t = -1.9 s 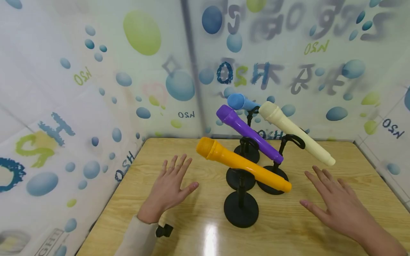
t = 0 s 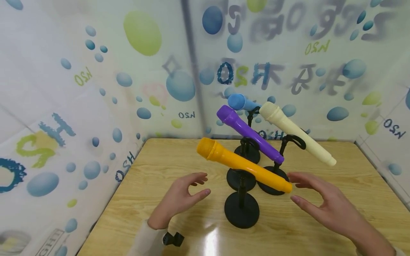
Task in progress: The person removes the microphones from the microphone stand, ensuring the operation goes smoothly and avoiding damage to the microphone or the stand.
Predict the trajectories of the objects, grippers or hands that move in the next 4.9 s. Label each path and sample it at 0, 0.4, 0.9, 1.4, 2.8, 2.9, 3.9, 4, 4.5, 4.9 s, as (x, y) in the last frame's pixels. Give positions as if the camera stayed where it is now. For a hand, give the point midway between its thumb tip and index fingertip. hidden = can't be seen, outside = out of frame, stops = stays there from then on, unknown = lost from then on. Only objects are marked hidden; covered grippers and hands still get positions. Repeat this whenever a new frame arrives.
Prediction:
left hand: (206, 183) (215, 186) (227, 191) (237, 194) (244, 199) (244, 199) (250, 202) (251, 204) (253, 207) (255, 207)
right hand: (286, 186) (279, 183) (273, 181) (266, 179) (248, 168) (247, 168) (235, 165) (233, 165) (227, 166) (224, 165)

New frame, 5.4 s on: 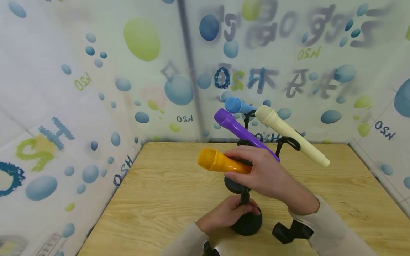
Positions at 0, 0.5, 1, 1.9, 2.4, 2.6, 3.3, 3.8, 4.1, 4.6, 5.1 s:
orange microphone: (243, 168) (243, 168) (242, 168) (237, 165) (233, 164) (232, 164) (228, 163) (224, 161) (222, 161) (219, 160) (216, 159)
right hand: (221, 166) (220, 166) (220, 165) (214, 163) (211, 162) (210, 162) (206, 161) (202, 159) (199, 158) (195, 158) (192, 157)

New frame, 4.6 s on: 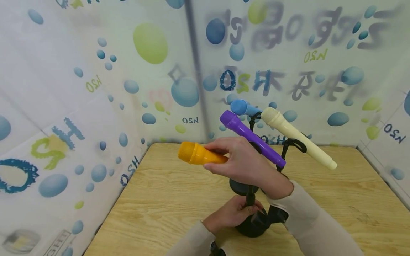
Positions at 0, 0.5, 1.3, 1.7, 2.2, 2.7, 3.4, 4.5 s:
orange microphone: (224, 161) (221, 160) (206, 156) (196, 155) (215, 152) (248, 151) (286, 163) (309, 188)
right hand: (201, 158) (198, 157) (183, 156) (174, 155) (191, 150) (223, 147) (259, 147) (289, 164)

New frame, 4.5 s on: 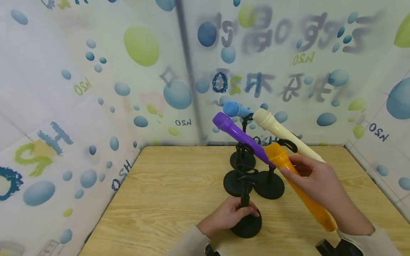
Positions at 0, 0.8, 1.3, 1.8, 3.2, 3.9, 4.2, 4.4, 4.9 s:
orange microphone: (300, 187) (304, 194) (310, 202) (311, 205) stops
right hand: (280, 164) (291, 173) (297, 178) (301, 180) (301, 187) (308, 184) (300, 184) (293, 185) (272, 187)

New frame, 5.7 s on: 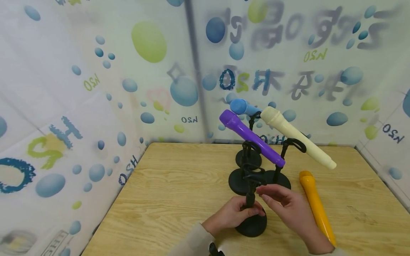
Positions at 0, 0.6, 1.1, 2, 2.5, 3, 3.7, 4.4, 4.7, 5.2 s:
right hand: (257, 192) (245, 197) (243, 197) (242, 195) (244, 195) (244, 192) (244, 193) (258, 184) (262, 172) (254, 174)

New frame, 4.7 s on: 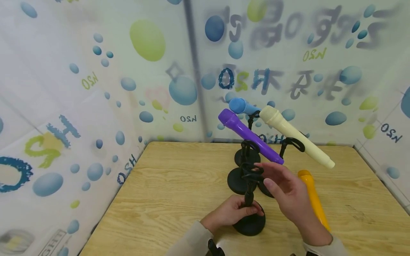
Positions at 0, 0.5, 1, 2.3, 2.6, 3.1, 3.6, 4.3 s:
black microphone stand: (249, 203) (249, 204) (249, 204) (244, 205) (235, 201) (216, 191) (193, 178) (173, 170)
left hand: (256, 211) (256, 210) (257, 210) (251, 210) (243, 207) (223, 196) (198, 180) (178, 170)
right hand: (260, 171) (253, 174) (253, 179) (263, 185) (264, 185) (263, 186) (262, 186) (256, 183)

